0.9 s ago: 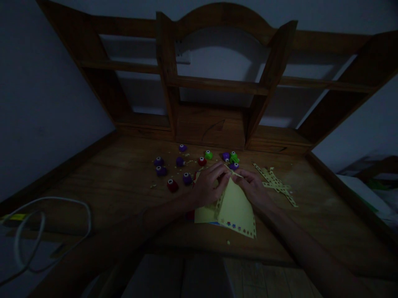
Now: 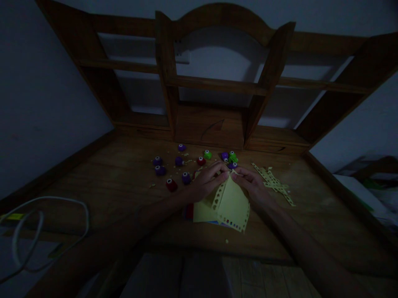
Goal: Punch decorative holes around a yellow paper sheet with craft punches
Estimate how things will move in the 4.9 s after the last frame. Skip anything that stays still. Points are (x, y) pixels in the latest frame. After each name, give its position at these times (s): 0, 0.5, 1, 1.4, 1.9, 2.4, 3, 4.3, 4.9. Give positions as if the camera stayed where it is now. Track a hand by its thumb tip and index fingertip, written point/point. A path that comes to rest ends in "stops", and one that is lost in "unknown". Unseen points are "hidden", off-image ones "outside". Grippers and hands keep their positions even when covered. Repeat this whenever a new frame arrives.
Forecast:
narrow yellow punched paper strip: (218, 196) hidden hidden hidden hidden hidden hidden hidden (216, 174)

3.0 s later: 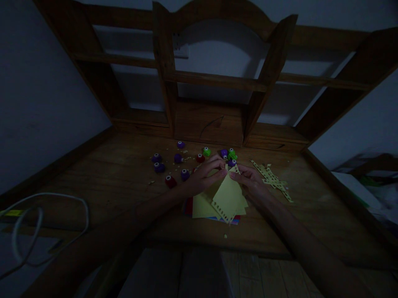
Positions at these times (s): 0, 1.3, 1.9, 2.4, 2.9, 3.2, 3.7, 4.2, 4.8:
yellow paper sheet with punched edges: (228, 196) (228, 195) (230, 193) (232, 201) (234, 198) (236, 199) (285, 251) (252, 163) (224, 178)
narrow yellow punched paper strip: hidden hidden (215, 171) (217, 188) (222, 177) (221, 185) (258, 169) hidden hidden
left hand: (227, 171)/(225, 176) (227, 170)/(225, 172) (224, 169)/(223, 171) (227, 172)/(223, 178) (228, 177)/(224, 182) (228, 173)/(224, 179) (257, 170)/(256, 170) (216, 148)/(219, 150) (223, 169)/(225, 164)
right hand: (232, 174)/(226, 170) (232, 176)/(227, 170) (233, 174)/(230, 170) (232, 179)/(226, 173) (235, 175)/(231, 171) (235, 175)/(230, 170) (268, 222)/(261, 211) (261, 154)/(251, 154) (232, 169)/(232, 167)

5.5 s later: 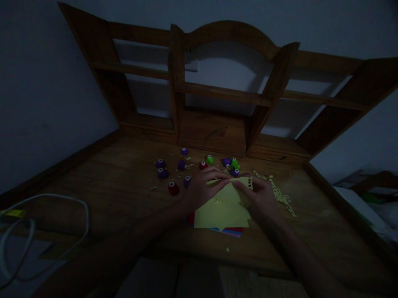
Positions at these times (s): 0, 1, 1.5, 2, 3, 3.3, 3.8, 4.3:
yellow paper sheet with punched edges: (231, 189) (244, 226) (244, 233) (242, 233) (245, 237) (246, 237) (246, 239) (241, 237)
left hand: (229, 181)/(231, 179) (232, 203)/(231, 207) (228, 206)/(230, 207) (224, 214)/(223, 211) (230, 208)/(228, 206) (230, 210)/(230, 210) (231, 211)/(232, 213) (227, 216)/(227, 214)
right hand: (237, 184)/(236, 183) (236, 204)/(234, 201) (236, 210)/(237, 211) (229, 215)/(227, 215) (236, 212)/(234, 212) (237, 213)/(237, 214) (235, 215)/(235, 216) (233, 218)/(234, 218)

